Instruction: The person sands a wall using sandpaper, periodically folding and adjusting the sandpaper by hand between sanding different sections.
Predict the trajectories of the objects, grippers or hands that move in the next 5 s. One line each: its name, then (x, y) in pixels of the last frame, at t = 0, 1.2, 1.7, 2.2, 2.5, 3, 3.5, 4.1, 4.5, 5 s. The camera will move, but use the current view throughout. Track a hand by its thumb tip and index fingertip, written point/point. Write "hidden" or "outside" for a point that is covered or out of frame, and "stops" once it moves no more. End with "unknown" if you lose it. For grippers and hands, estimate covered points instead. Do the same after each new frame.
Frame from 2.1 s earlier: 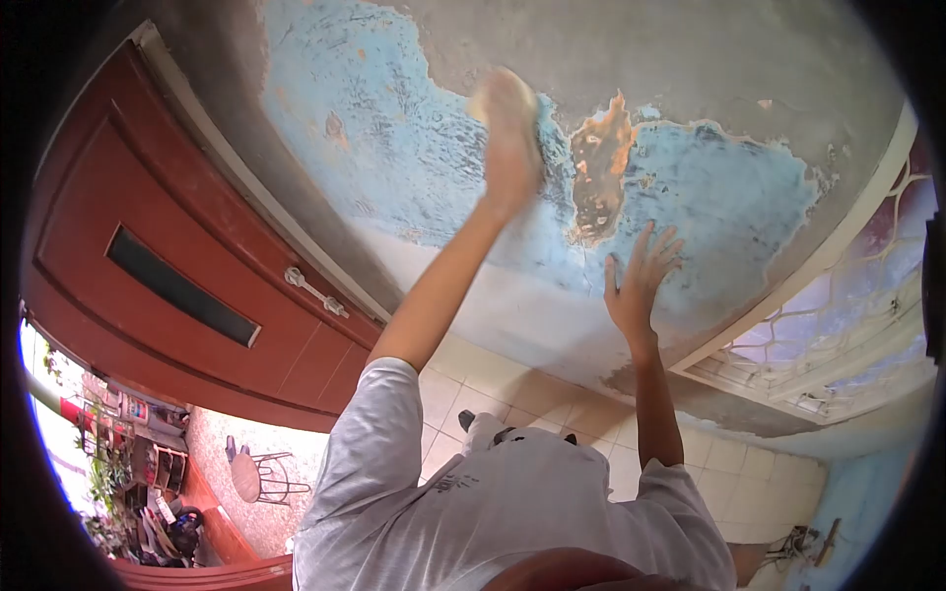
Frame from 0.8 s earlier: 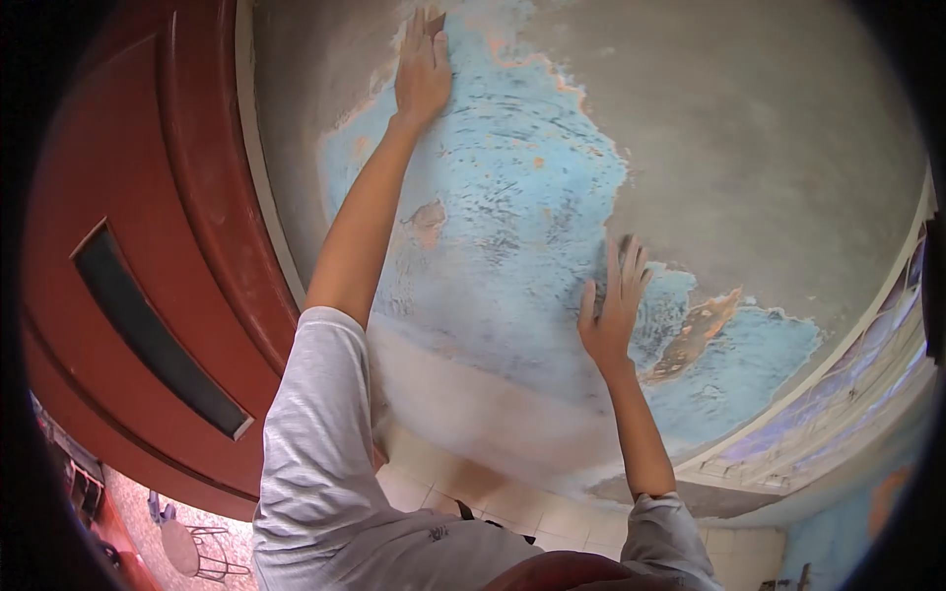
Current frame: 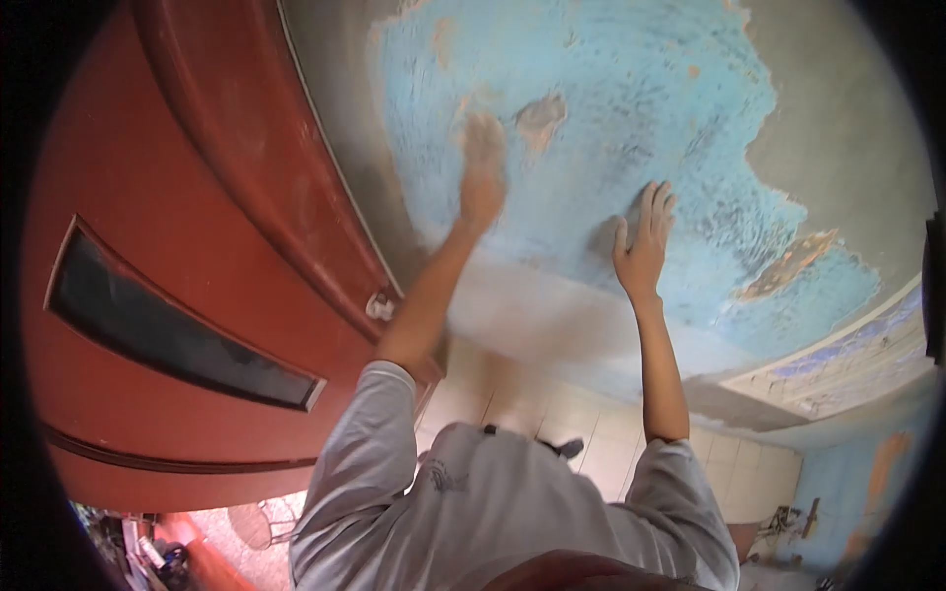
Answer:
folded piece of sandpaper: (479, 121) (536, 352) (524, 315) (573, 267) (528, 253) (568, 270) (619, 255) (685, 265) (756, 266) (801, 242)
left hand: (493, 157)/(488, 121) (534, 355)/(535, 337) (526, 317)/(527, 322) (582, 271)/(561, 261) (540, 250)/(521, 248) (583, 268)/(566, 261) (634, 260)/(609, 246) (699, 279)/(685, 257) (765, 283)/(755, 263) (800, 268)/(795, 243)
right hand: (624, 219)/(653, 184) (552, 357)/(551, 360) (543, 345)/(539, 347) (664, 321)/(677, 313) (681, 307)/(718, 304) (690, 338)/(719, 311) (737, 341)/(761, 321) (772, 351)/(795, 327) (811, 354)/(829, 332) (810, 366)/(825, 342)

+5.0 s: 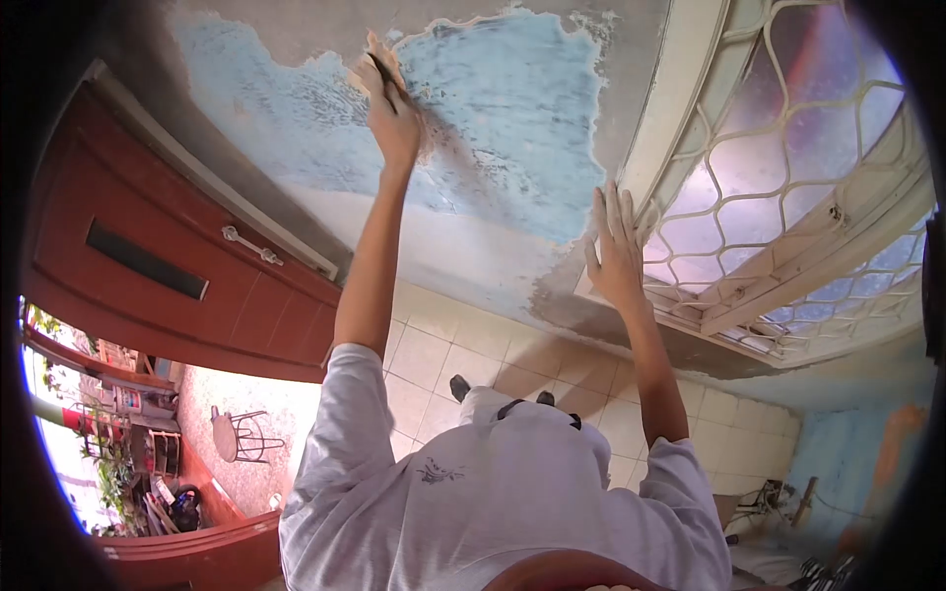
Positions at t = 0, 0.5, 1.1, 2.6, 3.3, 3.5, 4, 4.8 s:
folded piece of sandpaper: (368, 74) (351, 47) (362, 79) (294, 356) (266, 240) (268, 205) (218, 115) (165, 37)
left hand: (403, 97)/(390, 77) (387, 72)/(367, 38) (393, 86)/(368, 63) (284, 357)/(288, 352) (258, 242)/(257, 237) (246, 202)/(246, 193) (240, 143)/(231, 129) (243, 150)/(233, 133)
right hand: (592, 240)/(597, 191) (578, 223)/(583, 173) (587, 239)/(597, 191) (289, 359)/(299, 354) (262, 242)/(261, 239) (265, 205)/(265, 200) (223, 121)/(214, 109) (173, 43)/(159, 36)

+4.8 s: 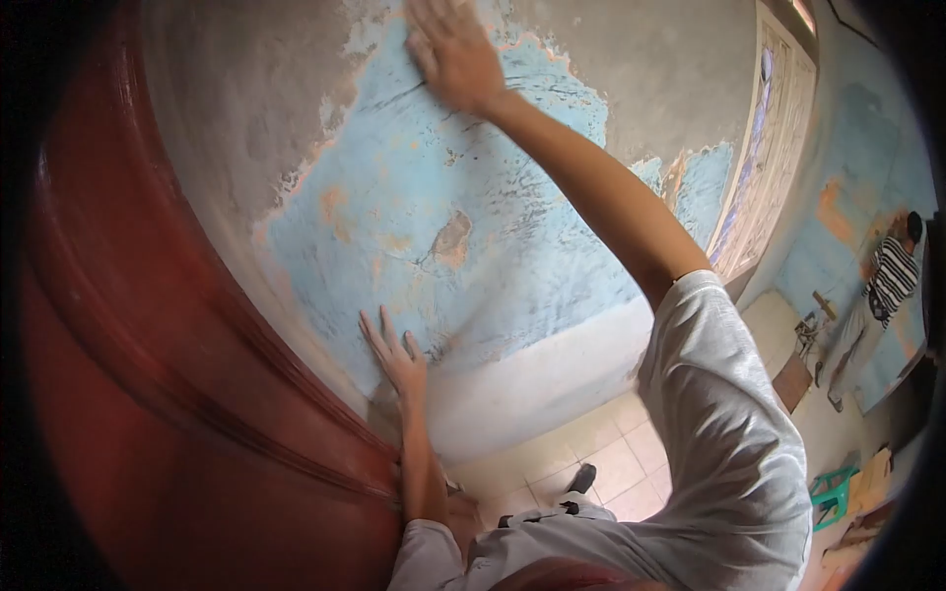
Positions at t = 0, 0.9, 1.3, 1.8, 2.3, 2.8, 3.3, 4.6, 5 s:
folded piece of sandpaper: (438, 12) (446, 73) (487, 50) (437, 56) (401, 27) (495, 15) (456, 69) (462, 225) (452, 245)
right hand: (420, 38)/outside (442, 93)/(451, 51) (437, 85)/(431, 48) (452, 54)/(441, 14) (405, 48)/(384, 19) (487, 22)/outside (462, 101)/(435, 72) (451, 252)/(439, 229) (454, 272)/(439, 251)

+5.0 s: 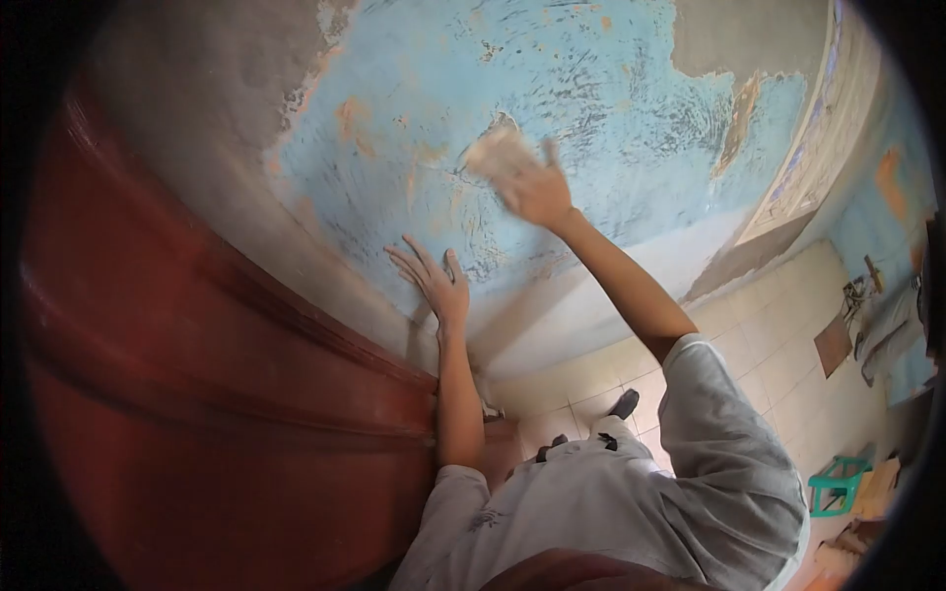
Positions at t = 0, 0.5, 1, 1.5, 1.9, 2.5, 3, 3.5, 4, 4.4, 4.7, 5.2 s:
folded piece of sandpaper: (497, 152) (518, 150) (532, 129) (503, 181) (519, 142) (544, 158) (504, 149) (544, 339) (632, 330) (643, 309) (587, 316) (535, 266)
right hand: (499, 182)/(481, 160) (503, 182)/(483, 156) (507, 179)/(481, 158) (515, 207)/(488, 187) (508, 169)/(493, 137) (529, 189)/(516, 163) (514, 179)/(489, 159) (551, 340)/(543, 338) (629, 307)/(619, 307) (643, 297)/(647, 297) (649, 281)/(647, 278) (658, 246)/(658, 221)

